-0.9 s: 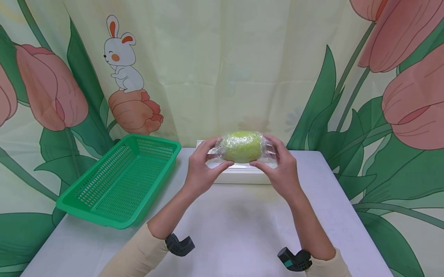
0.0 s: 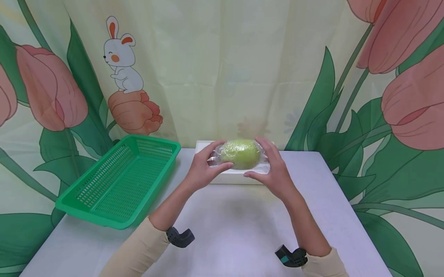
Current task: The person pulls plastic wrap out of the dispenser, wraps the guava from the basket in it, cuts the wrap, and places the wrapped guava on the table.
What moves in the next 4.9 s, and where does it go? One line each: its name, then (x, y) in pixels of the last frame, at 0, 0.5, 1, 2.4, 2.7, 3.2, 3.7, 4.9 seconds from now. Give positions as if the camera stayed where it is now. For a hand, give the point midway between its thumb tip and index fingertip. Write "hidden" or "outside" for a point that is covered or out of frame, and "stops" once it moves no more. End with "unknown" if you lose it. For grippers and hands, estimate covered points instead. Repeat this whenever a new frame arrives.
green guava: (241, 153) (238, 161) (236, 166) (236, 176) (235, 182) (235, 185) (235, 187) (237, 198)
clear plastic wrap sheet: (239, 154) (238, 161) (234, 166) (236, 176) (235, 181) (235, 184) (235, 185) (235, 189)
left hand: (232, 154) (232, 164) (231, 166) (232, 178) (231, 182) (231, 187) (231, 188) (214, 170)
right hand: (253, 157) (250, 157) (245, 167) (245, 175) (244, 181) (243, 185) (243, 188) (272, 174)

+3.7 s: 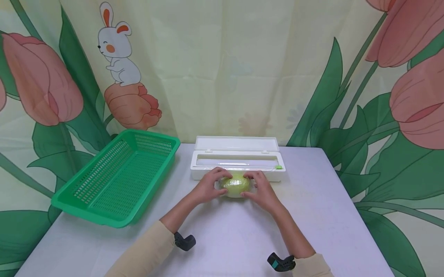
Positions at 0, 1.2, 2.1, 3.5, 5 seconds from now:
green guava: (236, 185) (238, 197) stops
small green slide cutter: (278, 167) hidden (279, 167) (274, 167) (264, 167)
left hand: (232, 185) (214, 167) (208, 165) (203, 163) (201, 163)
right hand: (245, 186) (275, 171) (277, 169) (277, 170) (270, 170)

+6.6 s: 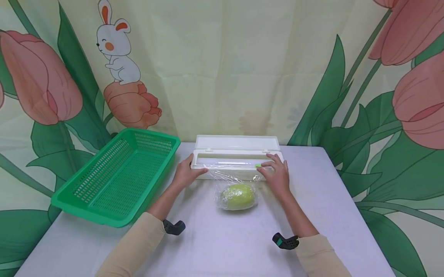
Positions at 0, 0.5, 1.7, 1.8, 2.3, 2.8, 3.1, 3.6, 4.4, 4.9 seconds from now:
small green slide cutter: (258, 165) (256, 166) (247, 165) (247, 165) (247, 165) (247, 165) (244, 165) (222, 164) (195, 165) (196, 164)
left hand: (203, 161) (201, 161) (227, 163) (233, 164) (246, 165) (250, 167) (248, 167) (224, 166) (198, 164) (206, 168)

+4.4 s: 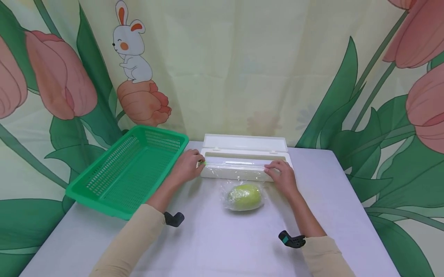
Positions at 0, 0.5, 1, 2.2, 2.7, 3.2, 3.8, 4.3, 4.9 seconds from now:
green guava: (245, 197) (245, 197) (245, 197) (245, 197) (246, 199) (248, 189) (245, 179) stops
clear plastic wrap sheet: (243, 189) (243, 189) (246, 187) (246, 194) (246, 196) (248, 187) (246, 179) stops
left hand: (206, 163) (213, 167) (218, 170) (235, 195) (236, 190) (238, 179) (237, 166) (246, 166) (246, 171)
right hand: (268, 168) (270, 169) (276, 171) (262, 192) (258, 197) (259, 188) (255, 177) (255, 172) (253, 168)

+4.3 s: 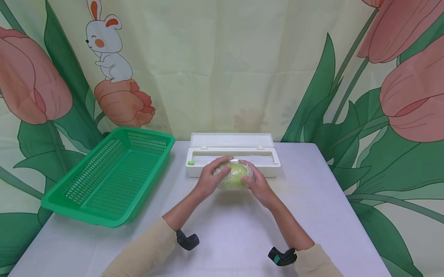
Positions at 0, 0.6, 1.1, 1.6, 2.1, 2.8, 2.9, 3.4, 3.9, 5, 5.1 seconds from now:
right hand: (243, 169) (241, 165) (241, 163) (237, 165) (235, 166) (232, 171) (233, 171) (237, 167) (237, 166) (245, 167) (246, 166)

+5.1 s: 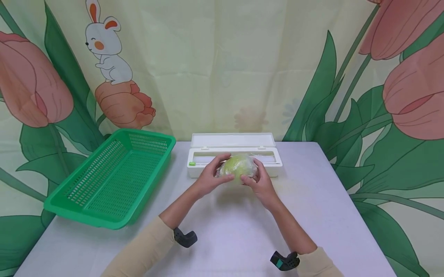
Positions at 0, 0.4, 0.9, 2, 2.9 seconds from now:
green guava: (237, 168) (238, 172) (239, 170) (238, 177) (238, 180)
clear plastic wrap sheet: (238, 167) (238, 172) (237, 168) (236, 176) (237, 180)
left hand: (235, 165) (236, 167) (235, 168) (229, 156) (234, 156)
right hand: (247, 167) (246, 166) (241, 170) (239, 175) (237, 174)

